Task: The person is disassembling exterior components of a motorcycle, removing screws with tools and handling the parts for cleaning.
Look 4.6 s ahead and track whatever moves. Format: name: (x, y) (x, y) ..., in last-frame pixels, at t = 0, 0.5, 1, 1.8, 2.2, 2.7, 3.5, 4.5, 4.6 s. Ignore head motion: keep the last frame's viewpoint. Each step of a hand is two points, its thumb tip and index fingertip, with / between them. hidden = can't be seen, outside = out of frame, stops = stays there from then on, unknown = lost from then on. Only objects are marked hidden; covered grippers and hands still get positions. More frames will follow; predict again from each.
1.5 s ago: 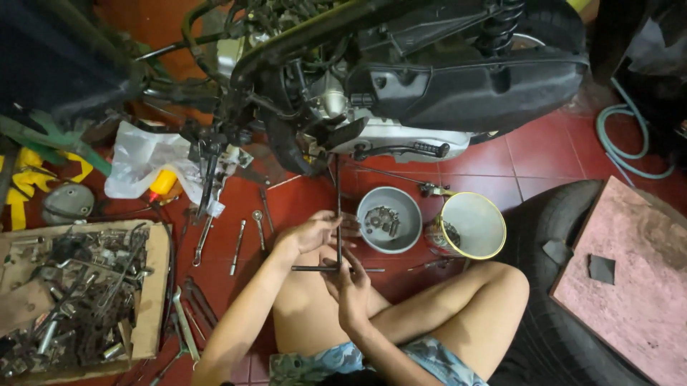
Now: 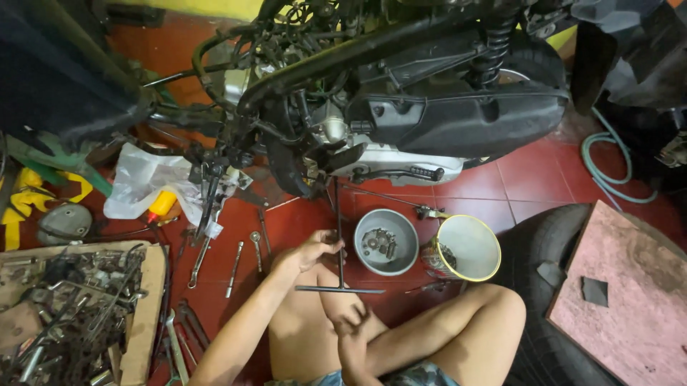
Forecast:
left hand: (341, 247)/(341, 245) (344, 246)/(357, 241) (338, 246)/(352, 235) (335, 242)/(337, 243) (340, 248)/(343, 242) (342, 244)/(342, 240) (336, 261)/(340, 260) (252, 275)/(277, 263) (270, 285)/(294, 277)
right hand: (342, 325)/(360, 308) (360, 291)/(340, 289) (344, 326)/(342, 319) (342, 326)/(338, 307) (350, 320)/(366, 298) (353, 287)/(340, 287) (357, 316)/(388, 284) (324, 299)/(344, 266) (324, 300)/(343, 266)

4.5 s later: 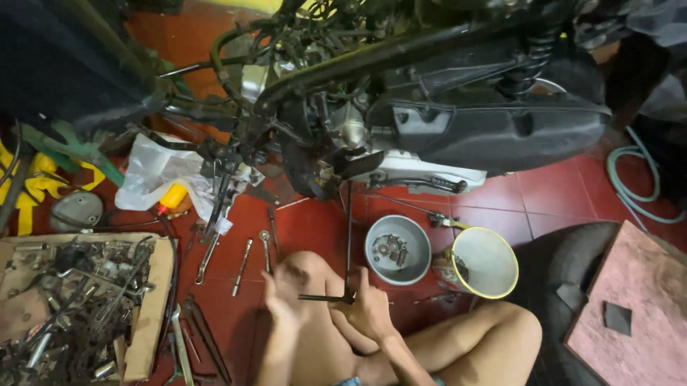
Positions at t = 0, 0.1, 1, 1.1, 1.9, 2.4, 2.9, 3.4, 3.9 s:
left hand: (261, 274)/(287, 263) (279, 286)/(303, 279) (288, 280)/(306, 286) (291, 280)/(312, 287) (341, 285)/(353, 297) (378, 297)/(377, 298) (367, 273)/(369, 289) (335, 312)/(344, 299) (341, 297)/(348, 298)
right hand: (333, 305)/(355, 272) (333, 306)/(353, 272) (333, 305)/(339, 306) (333, 308)/(341, 307) (331, 313)/(335, 306) (330, 328)/(330, 315) (341, 313)/(341, 290) (340, 316)/(332, 307) (346, 299)/(346, 306)

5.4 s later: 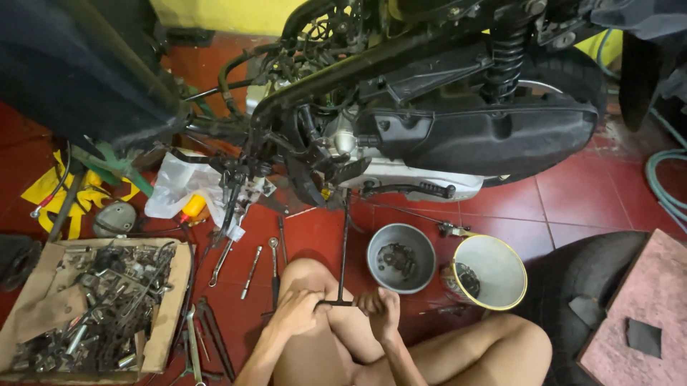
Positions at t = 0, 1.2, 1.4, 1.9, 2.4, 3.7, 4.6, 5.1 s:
black T-handle socket wrench: (345, 247) (344, 246) (345, 250) (374, 274) (366, 283) (392, 298) stops
black plastic air duct cover: (304, 180) (304, 180) (304, 180) (304, 180) (304, 180) (304, 180) (292, 176) (334, 136)
left hand: (324, 307)/(320, 305) (329, 300)/(312, 299) (326, 309)/(327, 301) (372, 369)/(373, 355) (321, 382)/(327, 374) (287, 294)/(286, 281) (308, 187)/(277, 159) (311, 182)/(275, 150)
right hand: (382, 290)/(385, 309) (350, 288)/(333, 276) (339, 299)/(328, 282) (415, 321)/(408, 305) (399, 308)/(392, 301) (381, 254)/(378, 218) (383, 188)/(371, 172) (372, 134)/(374, 116)

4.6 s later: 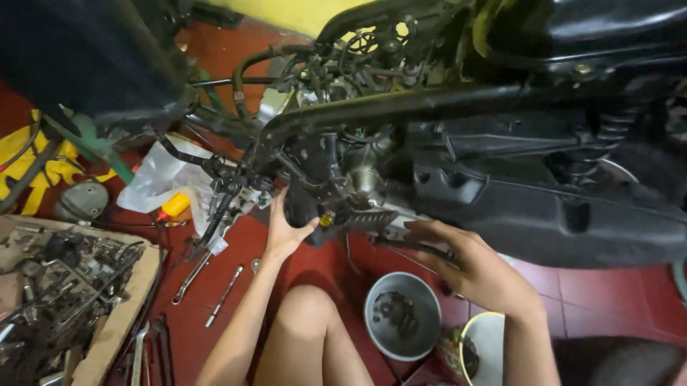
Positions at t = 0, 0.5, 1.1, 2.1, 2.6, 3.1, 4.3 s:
black plastic air duct cover: (302, 204) (355, 170) (366, 164) (377, 168) (391, 176) (401, 176) (393, 177)
left hand: (319, 224)/(290, 187) (324, 220)/(291, 179) (319, 207)/(281, 169) (335, 220)/(285, 175) (332, 223)/(311, 188) (302, 195)/(290, 173) (332, 219)/(306, 182)
right hand: (416, 260)/(403, 237) (409, 192)/(415, 172) (407, 153)/(414, 166) (436, 156)/(450, 158) (436, 180)/(468, 167) (455, 192)/(480, 197) (389, 201)/(401, 211)

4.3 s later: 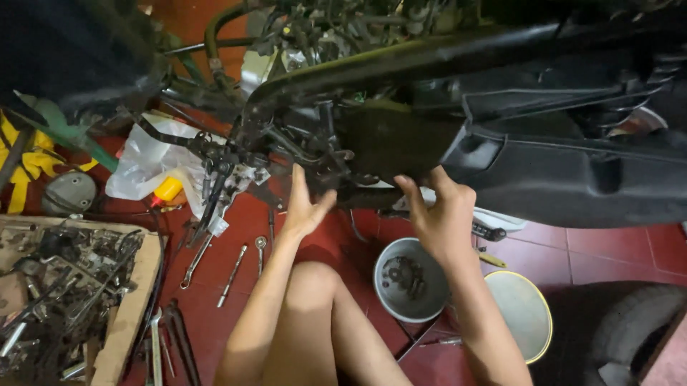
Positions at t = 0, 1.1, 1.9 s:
black plastic air duct cover: (399, 143) (419, 148) (426, 161)
left hand: (335, 193)/(304, 154) (335, 191)/(316, 151) (338, 182)/(318, 142)
right hand: (400, 175)/(413, 186) (437, 182)/(464, 187) (435, 197)/(498, 157)

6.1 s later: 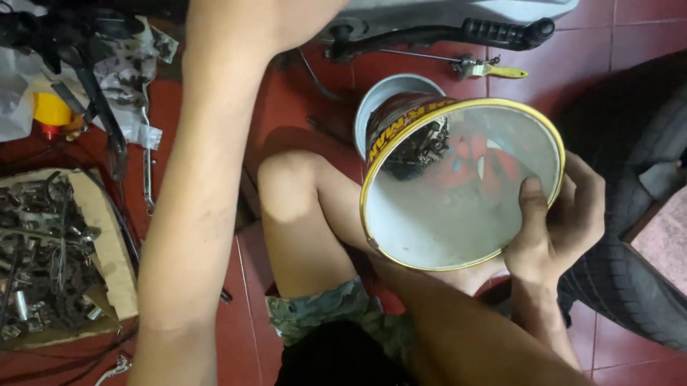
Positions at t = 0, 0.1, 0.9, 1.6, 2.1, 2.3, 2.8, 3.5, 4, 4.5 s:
yellow-rimmed bucket of bolts: (451, 177) (450, 175) (471, 169) (433, 203) (433, 229) (440, 231) (384, 214) (308, 105) (266, 81) (201, 67)
small dark screw: hidden hidden hidden hidden hidden hidden (414, 202) (390, 22) outside outside
right hand: (533, 189)/(561, 158) (533, 188)/(561, 155) (581, 162)/(619, 116) (543, 171)/(573, 126) (425, 183)/(413, 173) (413, 180)/(405, 167) (402, 212)/(389, 198) (384, 32)/outside outside outside

